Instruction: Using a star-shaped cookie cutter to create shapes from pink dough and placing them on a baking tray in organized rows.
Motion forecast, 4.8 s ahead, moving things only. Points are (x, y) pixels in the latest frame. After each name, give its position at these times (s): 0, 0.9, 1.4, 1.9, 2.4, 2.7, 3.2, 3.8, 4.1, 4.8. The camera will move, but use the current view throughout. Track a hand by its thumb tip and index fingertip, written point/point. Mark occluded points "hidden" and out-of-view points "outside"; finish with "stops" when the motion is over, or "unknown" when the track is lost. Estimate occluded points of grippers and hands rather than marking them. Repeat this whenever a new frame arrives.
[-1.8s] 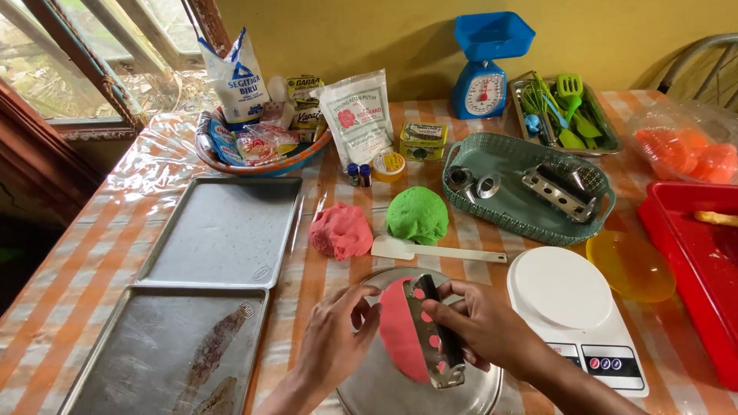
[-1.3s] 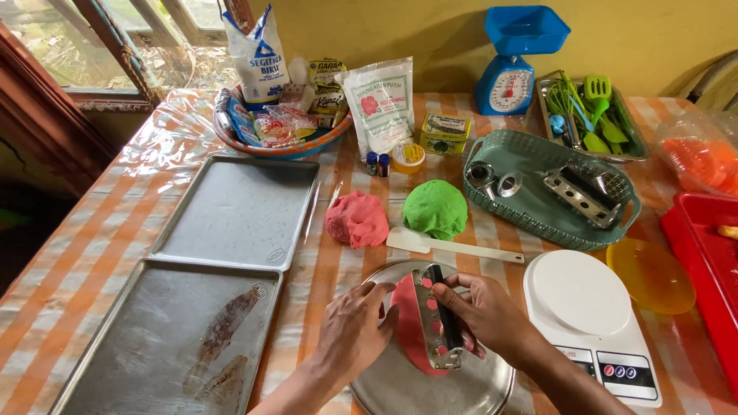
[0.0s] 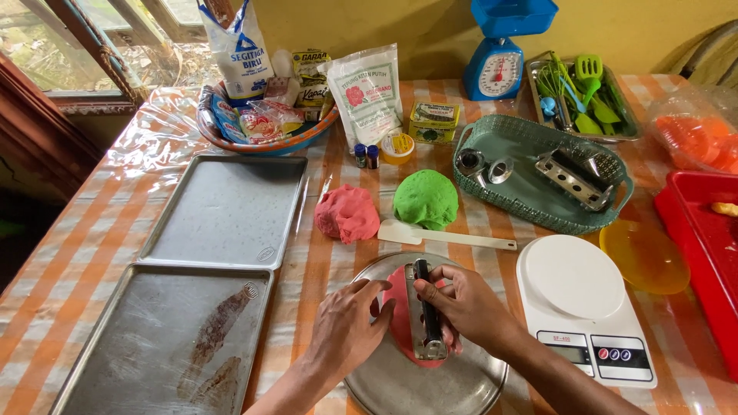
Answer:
left hand: (391, 301)/(392, 290) (389, 300)/(390, 275) (385, 310)/(381, 295) (387, 311)/(381, 294) (390, 305)/(382, 302) (389, 308)/(383, 300) (389, 307)/(382, 302) (379, 324)/(382, 296) (388, 308)/(384, 300) (381, 320)/(382, 290)
right hand: (412, 282)/(423, 299) (424, 273)/(430, 249) (410, 294)/(423, 277) (419, 292)/(429, 256) (417, 291)/(430, 253) (426, 295)/(432, 256) (444, 294)/(437, 256) (439, 290)/(435, 257) (431, 288)/(435, 259) (438, 287)/(433, 254)

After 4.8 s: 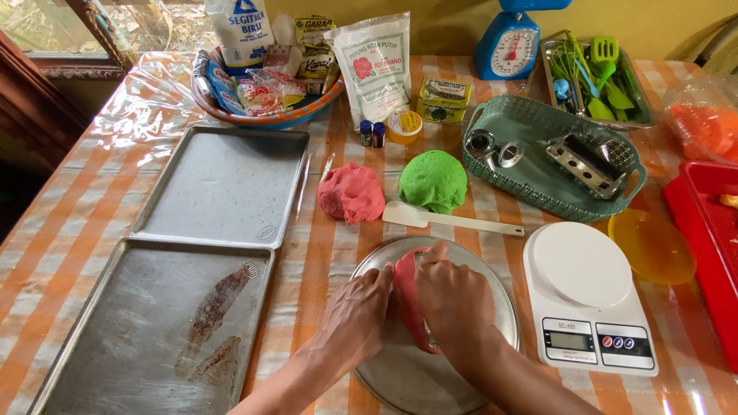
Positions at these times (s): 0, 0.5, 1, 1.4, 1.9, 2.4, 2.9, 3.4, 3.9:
metal multi-star cookie cutter with black handle: hidden hidden (444, 305) (458, 304) stops
small piece of pink dough: (408, 300) (408, 300) (408, 300) (408, 300) (438, 311) (450, 311) stops
left hand: (387, 305)/(389, 275) (395, 297)/(391, 275) (441, 309)/(448, 264) (469, 340)/(460, 288) (467, 341)/(462, 286) (471, 338)/(462, 291) (471, 338)/(470, 285) (470, 338)/(464, 289) (468, 335)/(462, 292)
right hand: (446, 274)/(442, 241) (438, 272)/(445, 251) (448, 249)/(466, 277) (449, 274)/(436, 256) (449, 282)/(456, 281) (472, 272)/(466, 270) (472, 287)/(455, 286) (484, 302)/(470, 307) (477, 322)/(489, 315)

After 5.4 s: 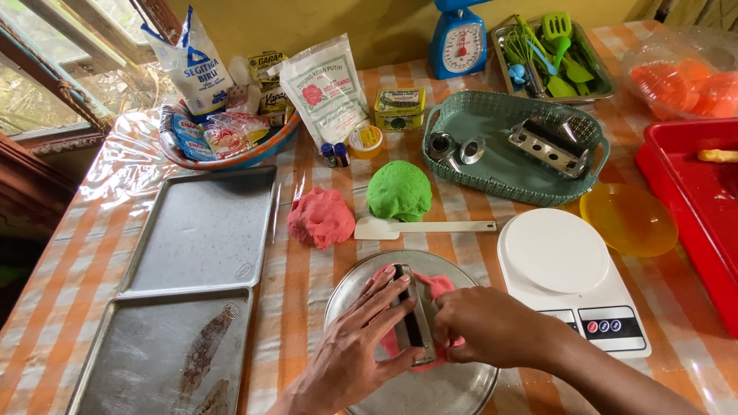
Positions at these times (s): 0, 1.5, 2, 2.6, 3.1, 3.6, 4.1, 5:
small piece of pink dough: (431, 322) (437, 323) (439, 327) (436, 325) (392, 333) (392, 322) (388, 320) (390, 316)
left hand: (424, 348)/(414, 303) (423, 352)/(417, 302) (424, 351)/(416, 300) (421, 356)/(416, 301) (363, 325)/(373, 306) (447, 377)/(384, 344) (380, 359)/(369, 343) (393, 337)/(382, 331)
right hand: (448, 358)/(447, 356) (453, 337)/(449, 344) (474, 364)/(462, 358) (461, 360)/(449, 379) (398, 326)/(415, 320) (401, 323)/(422, 326) stops

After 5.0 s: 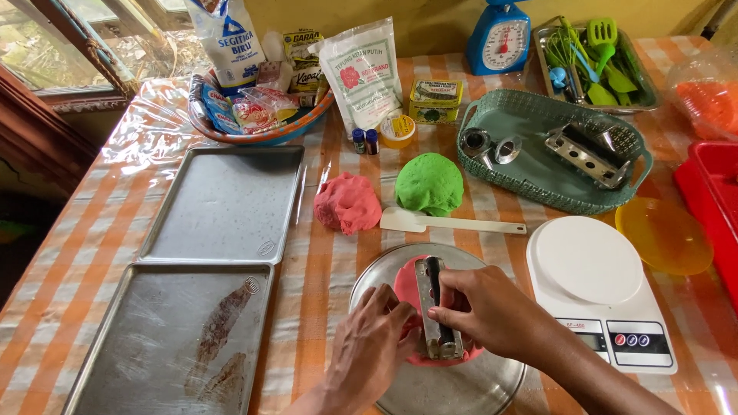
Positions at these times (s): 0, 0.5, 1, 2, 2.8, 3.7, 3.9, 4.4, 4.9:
metal multi-star cookie cutter with black handle: (438, 308) (440, 311) (433, 311) (435, 315) (441, 317) (445, 323) (441, 324) (447, 327) (483, 330)
small piece of pink dough: (416, 308) (414, 309) (415, 307) (415, 307) (412, 307) (411, 308) (411, 313) (414, 309) (441, 309)
left hand: (417, 330)/(408, 322) (413, 332)/(412, 313) (419, 320)/(405, 325) (405, 309)/(403, 300) (381, 308)/(403, 290) (411, 280)/(403, 256) (405, 260)/(398, 273) (429, 241)/(419, 232) (436, 259)/(439, 244)
right hand: (429, 314)/(453, 319) (427, 314)/(451, 318) (429, 292)/(444, 274) (427, 292)/(434, 248) (427, 292)/(434, 246) (427, 293)/(434, 247) (427, 294)/(433, 247) (418, 295)/(423, 250) (461, 272)/(454, 266)

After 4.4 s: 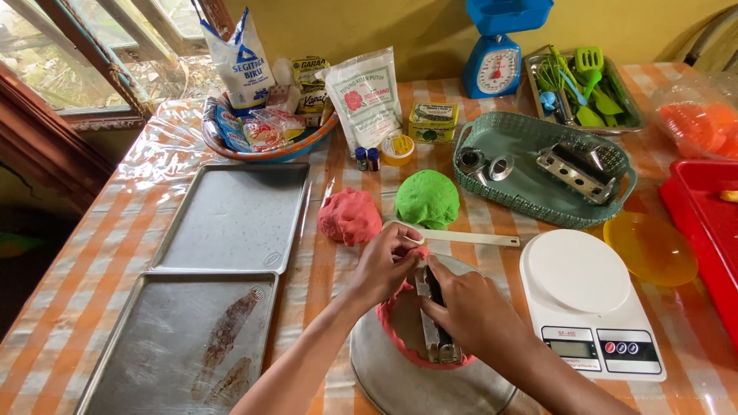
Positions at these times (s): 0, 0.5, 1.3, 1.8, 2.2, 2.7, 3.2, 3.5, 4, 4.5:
metal multi-star cookie cutter with black handle: (437, 315) (467, 314) (467, 314) (467, 314) (467, 314) (467, 314) (467, 314) (451, 307) (442, 306) (441, 303)
small piece of pink dough: (413, 314) (439, 312) (437, 357) (455, 311) (489, 260) (484, 240) (487, 246) stops
left hand: (427, 249)/(418, 242) (433, 265)/(436, 251) (419, 372)/(398, 335) (449, 338)/(426, 325) (478, 312)/(477, 286) (434, 307)/(424, 298) (408, 369)/(394, 314) stops
right hand: (417, 300)/(422, 258) (457, 278)/(451, 273) (498, 356)/(495, 339) (454, 302)/(460, 298) (477, 224)/(469, 255) (475, 249)/(478, 222) (436, 280)/(438, 258) (422, 299)/(430, 258) (421, 293)/(427, 259) (430, 284)/(435, 254)

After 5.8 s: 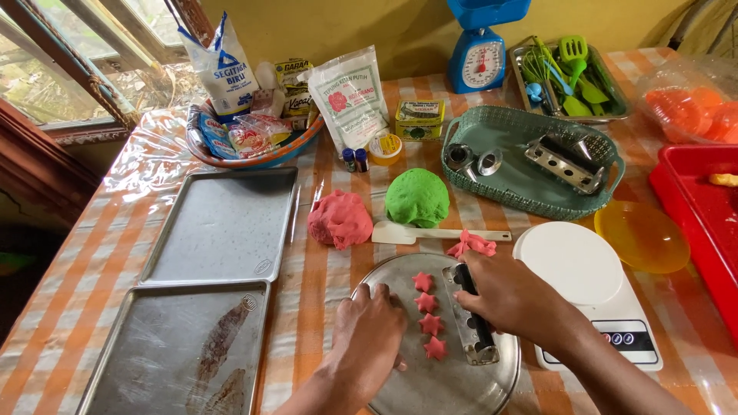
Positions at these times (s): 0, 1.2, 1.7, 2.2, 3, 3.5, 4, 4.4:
metal multi-star cookie cutter with black handle: (470, 314) (533, 175) (543, 171) (552, 183) stops
pink dough star: (423, 281) (423, 281) (423, 281) (423, 281) (422, 282) (422, 282) (420, 262) (416, 262)
left hand: (399, 371)/(387, 319) (403, 370)/(385, 323) (403, 372)/(382, 316) (401, 368)/(386, 317) (404, 375)/(387, 324) (407, 370)/(385, 330) (393, 261)/(391, 235) (388, 247)/(411, 248)
right hand: (454, 295)/(465, 281) (542, 158)/(553, 144) (562, 165)/(557, 166) (431, 273)/(422, 266) (430, 285)/(422, 280) (417, 285)/(418, 285) (422, 261)/(417, 259) (427, 256)/(413, 255)

